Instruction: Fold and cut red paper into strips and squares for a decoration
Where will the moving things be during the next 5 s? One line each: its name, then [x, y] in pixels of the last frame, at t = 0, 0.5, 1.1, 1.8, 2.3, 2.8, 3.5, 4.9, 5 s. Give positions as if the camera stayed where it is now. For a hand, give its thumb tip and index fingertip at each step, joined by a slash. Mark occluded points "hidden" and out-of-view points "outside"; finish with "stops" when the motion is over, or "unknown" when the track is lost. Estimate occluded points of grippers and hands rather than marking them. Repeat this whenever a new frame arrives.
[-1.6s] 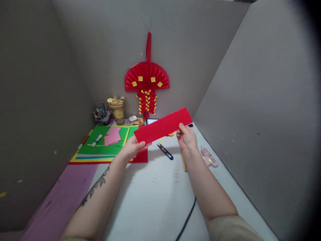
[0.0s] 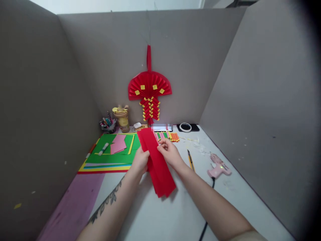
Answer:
stack of red paper strips: [156, 163] [148, 152] [156, 156] [139, 141] [145, 146] [154, 147] [154, 154] [136, 196] [136, 196]
creased red paper sheet: hidden hidden hidden hidden hidden hidden hidden [166, 157] [160, 153]
left hand: [156, 147]/[155, 142] [152, 143]/[151, 138] [144, 143]/[148, 135] [124, 134]/[128, 129] [137, 136]/[139, 132] [139, 138]/[145, 135] [148, 142]/[148, 138] [159, 145]/[156, 138] [153, 144]/[151, 137]
right hand: [157, 147]/[158, 143] [149, 165]/[150, 138] [164, 145]/[160, 140] [163, 155]/[159, 144] [158, 148]/[157, 138] [167, 140]/[166, 135] [162, 140]/[160, 138] [165, 139]/[156, 145] [172, 134]/[159, 141]

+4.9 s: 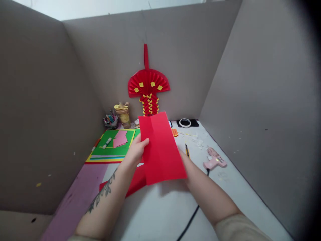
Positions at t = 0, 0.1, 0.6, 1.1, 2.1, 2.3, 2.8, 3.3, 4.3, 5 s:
creased red paper sheet: [160, 149] [155, 145] [148, 145] [147, 149] [144, 151] [148, 143] [143, 139] [145, 150] [158, 146] [172, 143]
left hand: [153, 137]/[152, 132] [148, 137]/[147, 131] [141, 136]/[142, 129] [145, 138]/[146, 131] [130, 132]/[126, 125] [136, 133]/[137, 127] [144, 137]/[145, 129] [138, 132]/[140, 132] [143, 142]/[146, 141] [143, 143]/[148, 143]
right hand: [160, 132]/[152, 138] [167, 128]/[155, 135] [157, 140]/[156, 136] [153, 145]/[153, 141] [155, 146]/[157, 142] [159, 139]/[160, 138] [152, 148]/[146, 133] [151, 144]/[151, 138] [160, 143]/[157, 141] [154, 143]/[154, 145]

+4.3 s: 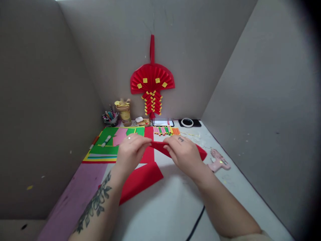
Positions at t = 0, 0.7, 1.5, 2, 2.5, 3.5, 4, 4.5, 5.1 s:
creased red paper sheet: [166, 147] [180, 145] [150, 123] [157, 137] [154, 137] [152, 122] [151, 115] [150, 115] [139, 164]
left hand: [149, 143]/[152, 142] [148, 144]/[153, 144] [152, 140]/[151, 140] [150, 137]/[155, 134] [150, 140]/[151, 135] [155, 146]/[153, 133] [156, 149]/[156, 139] [155, 146]/[155, 135] [115, 161]/[115, 152]
right hand: [167, 145]/[163, 142] [160, 144]/[159, 146] [164, 142]/[162, 131] [162, 139]/[159, 130] [161, 143]/[155, 136] [160, 144]/[161, 134] [161, 147]/[162, 135] [161, 146]/[162, 135] [168, 156]/[167, 149]

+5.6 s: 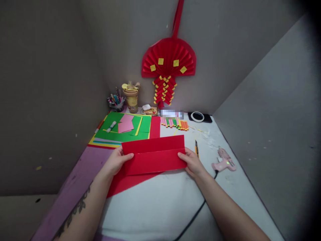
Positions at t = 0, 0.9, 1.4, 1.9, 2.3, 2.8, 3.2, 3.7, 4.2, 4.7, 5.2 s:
creased red paper sheet: [153, 155] [159, 160] [156, 166] [157, 166] [157, 165] [159, 158] [160, 162] [153, 158] [156, 158] [155, 158] [154, 157]
left hand: [135, 154]/[135, 147] [134, 154]/[130, 142] [129, 153]/[128, 142] [132, 154]/[132, 146] [129, 152]/[130, 151] [128, 148]/[127, 141] [135, 157]/[136, 152] [140, 157]/[140, 155] [139, 160]/[142, 159] stops
right hand: [178, 153]/[175, 149] [179, 157]/[178, 154] [178, 159]/[178, 157] [180, 159]/[180, 156] [180, 159]/[180, 156] [181, 156]/[182, 152] [181, 155]/[181, 151] [155, 168]/[149, 161] [150, 167]/[142, 159] [155, 165]/[149, 157] [152, 167]/[144, 158]

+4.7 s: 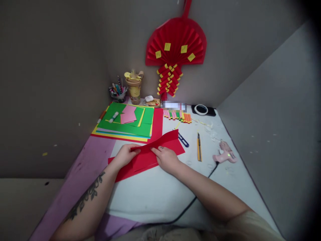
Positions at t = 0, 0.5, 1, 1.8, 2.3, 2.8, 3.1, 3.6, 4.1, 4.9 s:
stack of red paper strips: [130, 170] [130, 170] [130, 170] [130, 170] [130, 170] [130, 170] [130, 170] [141, 164] [143, 164] [143, 156]
creased red paper sheet: [157, 149] [156, 147] [154, 154] [153, 152] [147, 137] [154, 139] [163, 139] [154, 140] hidden hidden
left hand: [141, 151]/[143, 149] [143, 151]/[144, 149] [143, 152]/[143, 150] [142, 152]/[140, 153] [136, 149]/[136, 145] [139, 154]/[140, 149] [138, 153]/[138, 147] [129, 156]/[130, 152] [126, 158]/[128, 150] [120, 162]/[103, 139]
right hand: [158, 155]/[151, 147] [154, 157]/[147, 148] [164, 152]/[159, 144] [177, 146]/[173, 139] [173, 140]/[173, 131] [145, 157]/[142, 150] [143, 159]/[139, 152] [166, 142]/[163, 132] [153, 147]/[153, 146] [154, 155]/[151, 148]

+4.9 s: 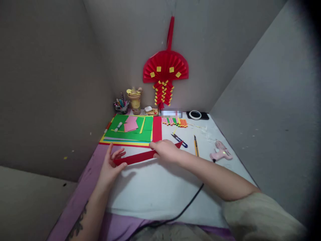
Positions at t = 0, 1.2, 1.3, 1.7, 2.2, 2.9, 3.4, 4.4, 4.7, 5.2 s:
stack of red paper strips: [146, 155] [154, 152] [154, 147] [143, 131] [145, 133] [155, 138] [151, 138] [153, 137] [154, 137] [152, 135]
left hand: [127, 163]/[112, 145] [136, 153]/[135, 150] [132, 146]/[130, 143] [154, 137]/[151, 134] [154, 139]/[151, 137] [156, 148]/[157, 145] [156, 149]/[155, 145] [152, 141]/[153, 140] stops
right hand: [155, 155]/[153, 150] [174, 148]/[172, 146] [173, 145]/[171, 143] [167, 140]/[166, 137] [174, 135]/[174, 138] [159, 152]/[154, 149] [157, 153]/[152, 151] [160, 147]/[161, 144] [162, 144]/[161, 145] [162, 145]/[160, 146]

